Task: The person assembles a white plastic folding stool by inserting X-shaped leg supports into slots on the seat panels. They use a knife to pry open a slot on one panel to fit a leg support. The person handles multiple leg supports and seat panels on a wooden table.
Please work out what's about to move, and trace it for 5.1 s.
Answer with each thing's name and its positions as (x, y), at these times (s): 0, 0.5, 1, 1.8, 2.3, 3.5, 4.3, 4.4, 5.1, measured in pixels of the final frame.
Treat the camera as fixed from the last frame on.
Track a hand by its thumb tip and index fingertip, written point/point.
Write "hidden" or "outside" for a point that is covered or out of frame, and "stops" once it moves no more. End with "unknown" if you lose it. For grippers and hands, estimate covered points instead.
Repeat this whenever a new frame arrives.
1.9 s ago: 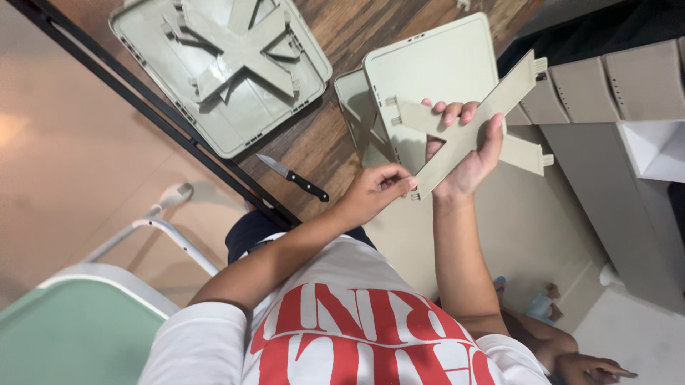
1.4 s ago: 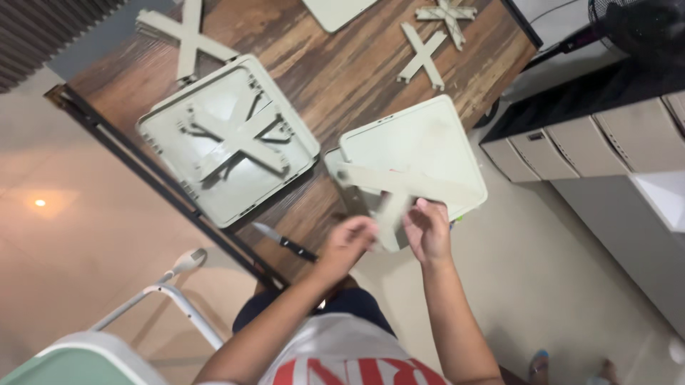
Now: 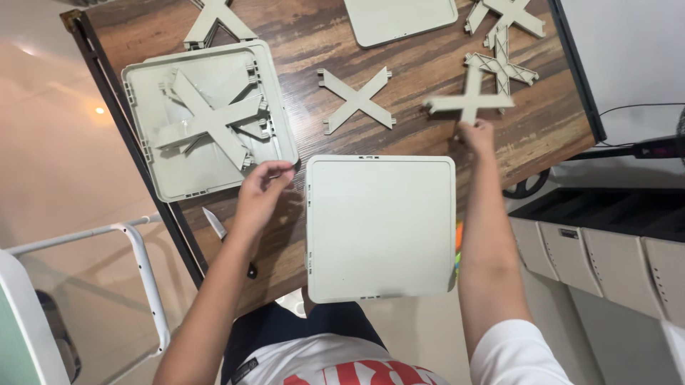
X-shaped plastic leg support: (471, 102) (409, 215) (353, 230) (352, 237) (332, 227) (332, 239) (310, 228) (311, 226) (334, 223)
left hand: (292, 174)/(292, 165) (306, 213)/(305, 202) (307, 201)/(310, 194) (305, 193)/(313, 187) (292, 181)/(310, 181) (318, 183)/(330, 197) (306, 169)/(333, 175) (316, 168)/(332, 195) (315, 173)/(327, 196)
right hand: (457, 120)/(459, 118) (396, 216)/(377, 229) (335, 229)/(329, 237) (344, 234)/(344, 226) (332, 236)/(325, 239) (318, 234)/(313, 245) (308, 216)/(314, 213) (310, 213)/(313, 212) (334, 208)/(331, 211)

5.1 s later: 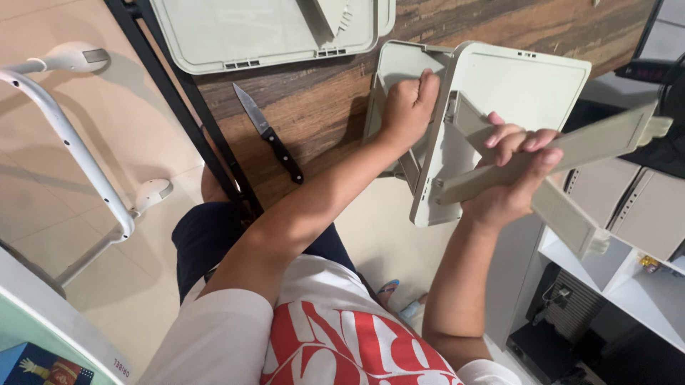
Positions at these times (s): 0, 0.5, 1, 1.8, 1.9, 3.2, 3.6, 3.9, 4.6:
X-shaped plastic leg support: (516, 167) (504, 177) (469, 172) (502, 186) (505, 187) (404, 57) (441, 122) (408, 122) (389, 135)
left hand: (432, 72)/(429, 106) (429, 66)/(428, 101) (425, 67)/(428, 104) (437, 59)/(430, 84) (444, 97)/(438, 74) (437, 58)/outside (452, 107)/(499, 88) (425, 116)/(448, 83) (443, 119)/(427, 99)
right hand: (558, 158)/(522, 152) (535, 167)/(511, 156) (494, 167)/(483, 145) (512, 169)/(499, 162) (519, 171)/(506, 165) (469, 206)/(512, 172) (470, 211)/(492, 179) (485, 205)/(501, 177) (494, 201)/(510, 175)

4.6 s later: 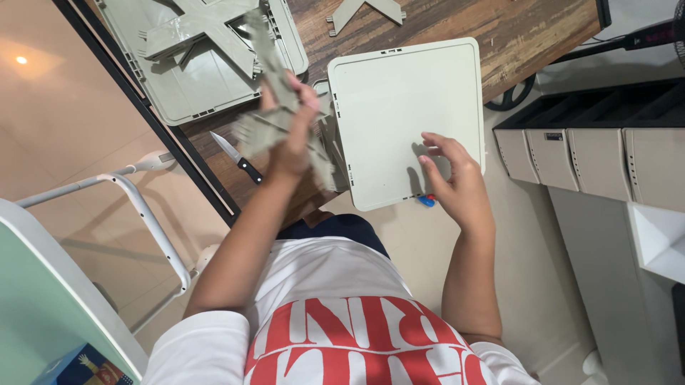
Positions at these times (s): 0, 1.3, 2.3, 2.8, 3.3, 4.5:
X-shaped plastic leg support: (285, 118) (373, 136) (386, 120) (385, 132) (390, 125) (392, 115)
left hand: (317, 98)/(301, 89) (386, 136)/(369, 106) (381, 167)/(351, 98) (369, 184)/(351, 172) (374, 177)/(380, 185) (374, 182)/(369, 179)
right hand: (421, 158)/(424, 133) (398, 185)/(415, 114) (374, 126)/(394, 82) (381, 116)/(375, 115) (371, 114)/(366, 116) (382, 100)/(374, 103)

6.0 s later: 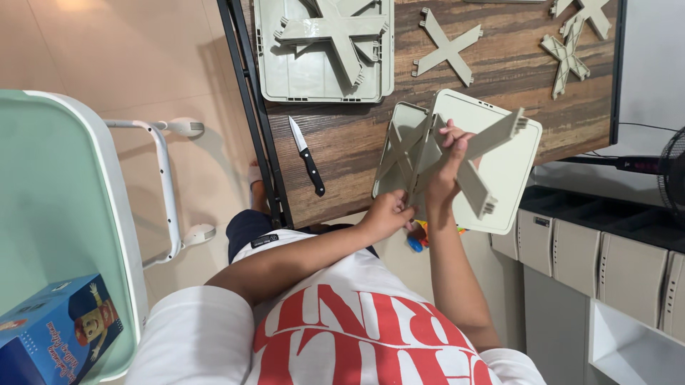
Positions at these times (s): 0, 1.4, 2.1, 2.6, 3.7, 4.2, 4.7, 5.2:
X-shaped plastic leg support: (456, 156) (456, 147) (540, 162) (511, 151) stops
black-handled knife: (306, 155) (306, 155) (306, 155) (328, 158) (495, 84) (496, 71) (493, 69) (488, 79)
left hand: (416, 208)/(410, 208) (417, 200)/(410, 200) (318, 182)/(338, 164) (324, 175)/(330, 168) (426, 135)/(416, 105) (430, 131)/(422, 109) (428, 133)/(420, 109) (424, 134)/(414, 107)
right hand: (463, 136)/(453, 138) (456, 124)/(450, 130) (543, 146)/(539, 146) (501, 172)/(483, 172) (509, 116)/(493, 95) (495, 102)/(488, 87) (491, 95)/(494, 84) (495, 110)/(484, 96)

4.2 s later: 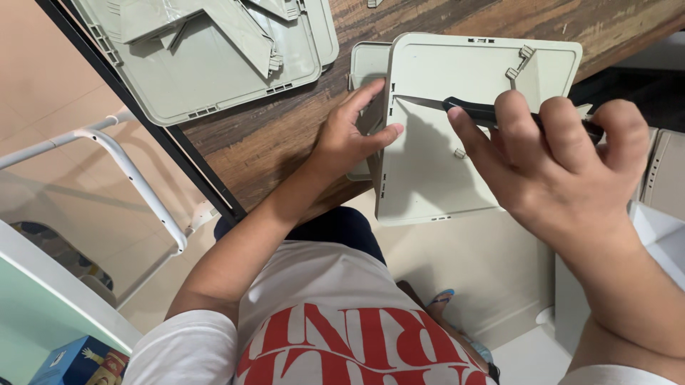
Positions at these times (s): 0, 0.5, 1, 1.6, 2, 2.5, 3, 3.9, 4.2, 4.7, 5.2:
black-handled knife: (471, 109) (465, 101) (460, 107) (476, 99) (476, 97) (479, 105) (466, 107) (462, 125) (458, 127) (452, 140) (454, 209)
left hand: (400, 129)/(388, 82) (398, 128)/(385, 81) (394, 127)/(377, 78) (397, 129)/(385, 76) (397, 129)/(389, 73) (396, 131)/(387, 76) (395, 129)/(386, 75) (396, 130)/(387, 74) (399, 134)/(382, 83) (400, 135)/(378, 82) (381, 163)/(385, 145)
right hand: (482, 122)/(469, 99) (476, 108)/(480, 89) (486, 122)/(466, 105) (535, 125)/(500, 108) (541, 124)/(502, 106) (533, 132)/(504, 114) (521, 128)/(487, 114) (497, 126)/(475, 122) (490, 131)/(469, 123) (489, 152)/(473, 126) (477, 199)/(480, 206)

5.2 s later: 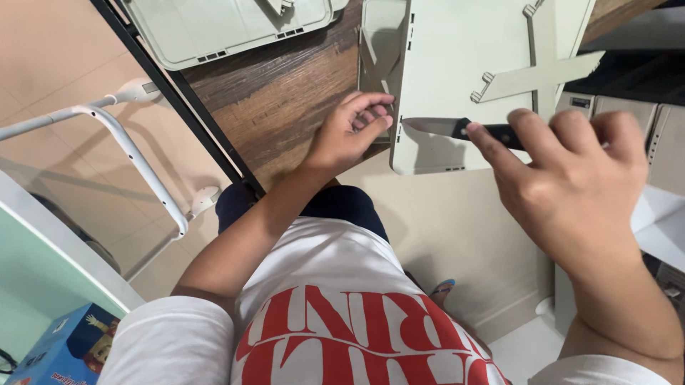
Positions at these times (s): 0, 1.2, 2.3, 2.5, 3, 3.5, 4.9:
black-handled knife: (469, 129) (456, 148) (465, 193) (462, 198) (417, 173) (280, 84) (272, 126)
left hand: (386, 120)/(390, 103) (391, 111)/(396, 107) (395, 107)/(397, 100) (392, 107)/(395, 99) (268, 67)/(274, 62) outside (354, 6)/outside
right hand: (490, 130)/(493, 137) (460, 138)/(464, 140) (467, 165)/(471, 167) (462, 164)/(478, 173) (430, 168)/(394, 126) (314, 135)/(294, 105) (505, 111)/(475, 89)

